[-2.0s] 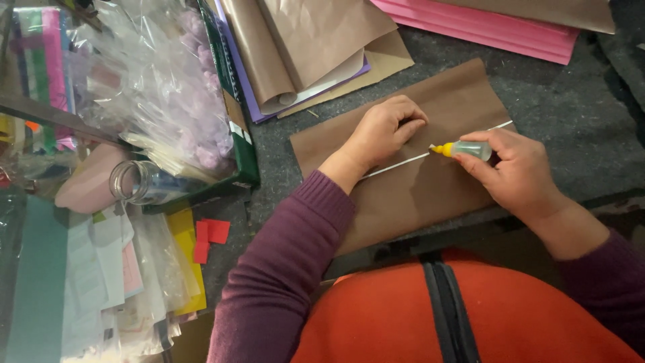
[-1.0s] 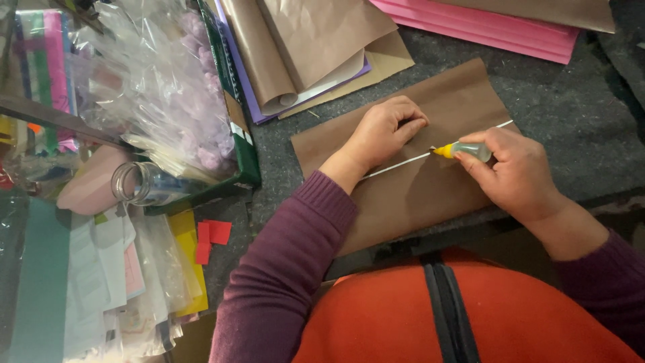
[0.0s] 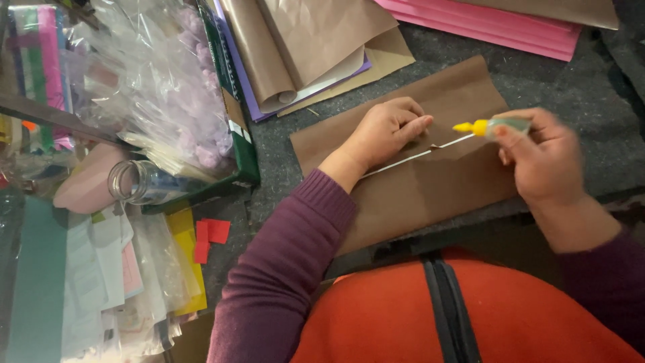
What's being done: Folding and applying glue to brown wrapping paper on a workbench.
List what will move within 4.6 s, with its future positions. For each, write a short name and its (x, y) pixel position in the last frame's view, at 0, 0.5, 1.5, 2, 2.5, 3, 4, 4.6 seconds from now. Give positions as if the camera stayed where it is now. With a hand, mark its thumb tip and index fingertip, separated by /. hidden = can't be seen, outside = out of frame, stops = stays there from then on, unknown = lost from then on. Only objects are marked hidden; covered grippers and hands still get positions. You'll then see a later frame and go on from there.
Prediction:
glue bottle with yellow nozzle: (496, 127) (501, 127) (506, 120) (588, 98) hidden hidden hidden hidden
left hand: (429, 121)/(421, 130) (437, 131)/(432, 146) (429, 149)/(439, 138) (423, 188)/(446, 147) (407, 163)/(407, 150) (403, 181)/(391, 158) (374, 215)/(312, 185) (421, 131)/(377, 100)
right hand: (493, 132)/(493, 125) (510, 124)/(505, 126) (517, 117)/(512, 113) (606, 106)/(599, 92) unknown

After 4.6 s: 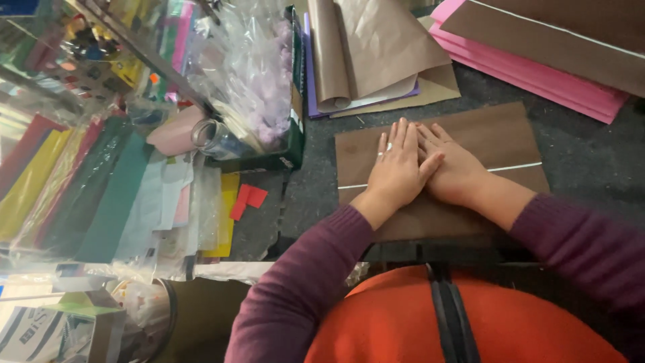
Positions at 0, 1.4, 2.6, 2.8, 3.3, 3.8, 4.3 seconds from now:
folded brown paper with white seam: (439, 173) (439, 173) (439, 173) (439, 173) (439, 179) (445, 147) (464, 157)
left hand: (440, 154)/(409, 119) (372, 181)/(321, 148) (374, 227)/(363, 201) (387, 261)/(384, 240) (391, 260)/(392, 243) (381, 249)/(379, 231) (347, 237)/(353, 225)
right hand: (416, 170)/(401, 136) (457, 154)/(499, 102) (460, 155)/(502, 104) (460, 154)/(501, 102) (443, 138)/(442, 107) (479, 98)/(479, 86) (505, 217)/(499, 203)

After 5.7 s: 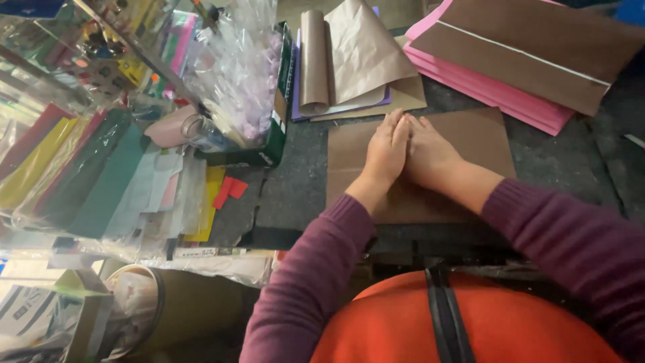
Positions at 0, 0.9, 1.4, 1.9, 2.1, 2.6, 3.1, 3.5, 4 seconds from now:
folded brown paper with white seam: (423, 169) (423, 169) (422, 173) (513, 29) outside (523, 24) (515, 27) (522, 36) (522, 36)
curled brown wrapping paper with white back: (353, 58) (353, 58) (353, 58) (353, 58) (353, 58) (353, 58) (353, 58) (353, 58) (348, 42)
left hand: (406, 124)/(405, 112) (372, 147)/(334, 122) (327, 126)/(321, 119) (314, 124)/(317, 119) (314, 124)/(317, 119) (317, 123)/(320, 120) (316, 121)/(317, 118) (327, 123)/(314, 100) (308, 104)/(295, 85)
right hand: (402, 160)/(393, 129) (432, 151)/(470, 107) (433, 132)/(443, 113) outside outside (532, 67)/(541, 68) (519, 101)/(534, 89) (513, 156)/(524, 135) (514, 167)/(523, 146)

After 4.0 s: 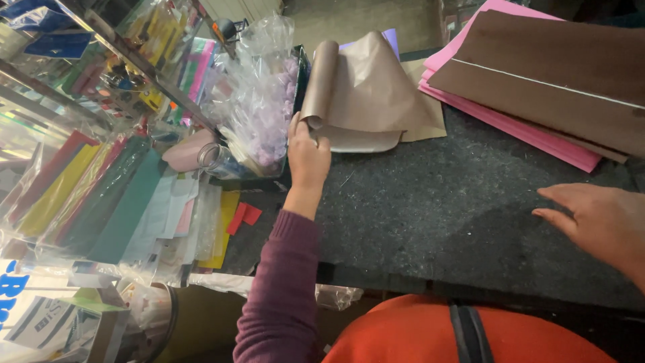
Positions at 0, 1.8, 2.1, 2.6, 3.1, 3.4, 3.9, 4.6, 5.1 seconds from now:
curled brown wrapping paper with white back: (363, 87) (546, 101) (440, 201) (469, 210) (463, 213) (446, 202) (449, 216) (444, 208) (441, 194)
curled brown wrapping paper with white back: (363, 141) (356, 94) stops
left hand: (321, 139)/(309, 120) (332, 168)/(326, 167) (334, 165)/(355, 175) (435, 221)/(390, 176) (436, 220)/(415, 176) (393, 178)/(395, 142) (413, 202)/(420, 193) (429, 193)/(429, 196) (408, 203)/(403, 190)
right hand: (535, 215)/(544, 192) (504, 169)/(481, 135) (417, 173)/(387, 161) (472, 190)/(472, 166) (502, 202)/(469, 187) (482, 240)/(462, 226) (468, 281)/(454, 258) (477, 228)/(483, 213) (509, 196)/(517, 183)

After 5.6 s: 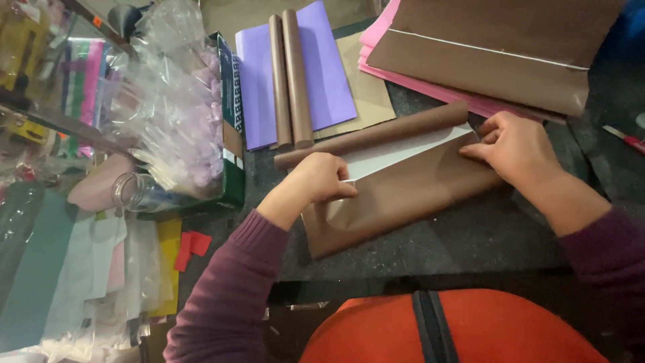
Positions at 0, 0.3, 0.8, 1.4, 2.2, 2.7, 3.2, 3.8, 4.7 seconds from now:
curled brown wrapping paper with white back: (398, 176) (399, 178) (399, 180) (404, 183) (396, 179) (407, 170) (368, 116) (399, 183) (396, 198)
left hand: (352, 195)/(340, 181) (352, 196)/(340, 184) (353, 193)/(339, 185) (431, 221)/(408, 173) (337, 161)/(336, 126) (353, 155)/(342, 143) (312, 161)/(314, 159) (403, 241)/(396, 215) (370, 269)/(360, 248)
right hand: (465, 152)/(485, 132) (474, 151)/(487, 137) (472, 151)/(486, 137) (471, 149)/(483, 139) (471, 155)/(484, 139) (483, 150)/(488, 132) unknown

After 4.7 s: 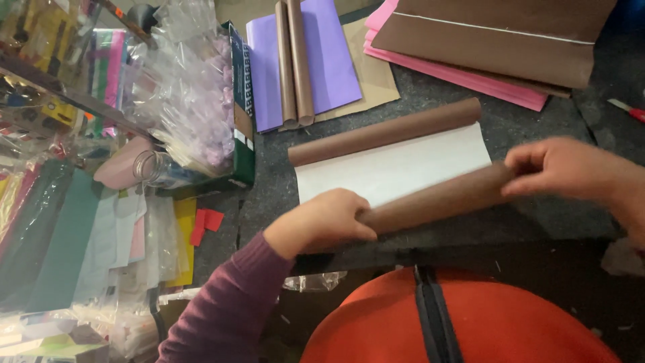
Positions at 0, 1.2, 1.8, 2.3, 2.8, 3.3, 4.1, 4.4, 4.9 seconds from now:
curled brown wrapping paper with white back: (398, 171) (405, 153) (405, 151) (405, 149) (406, 147) (408, 139) (407, 135) (406, 136) (410, 132)
left hand: (371, 237)/(362, 219) (340, 163)/(327, 159) (378, 171)/(372, 157) (442, 188)/(423, 138) (441, 189)/(420, 136) (457, 184)/(427, 125) (455, 189)/(434, 118) (451, 189)/(435, 120) (452, 197)/(435, 120)
right hand: (501, 195)/(508, 187) (482, 142)/(500, 121) (481, 143)/(498, 129) (485, 138)/(506, 122) (484, 136)/(509, 120) (487, 135)/(509, 122) (459, 161)/(465, 130) (439, 178)/(455, 132) (439, 181)/(461, 131)

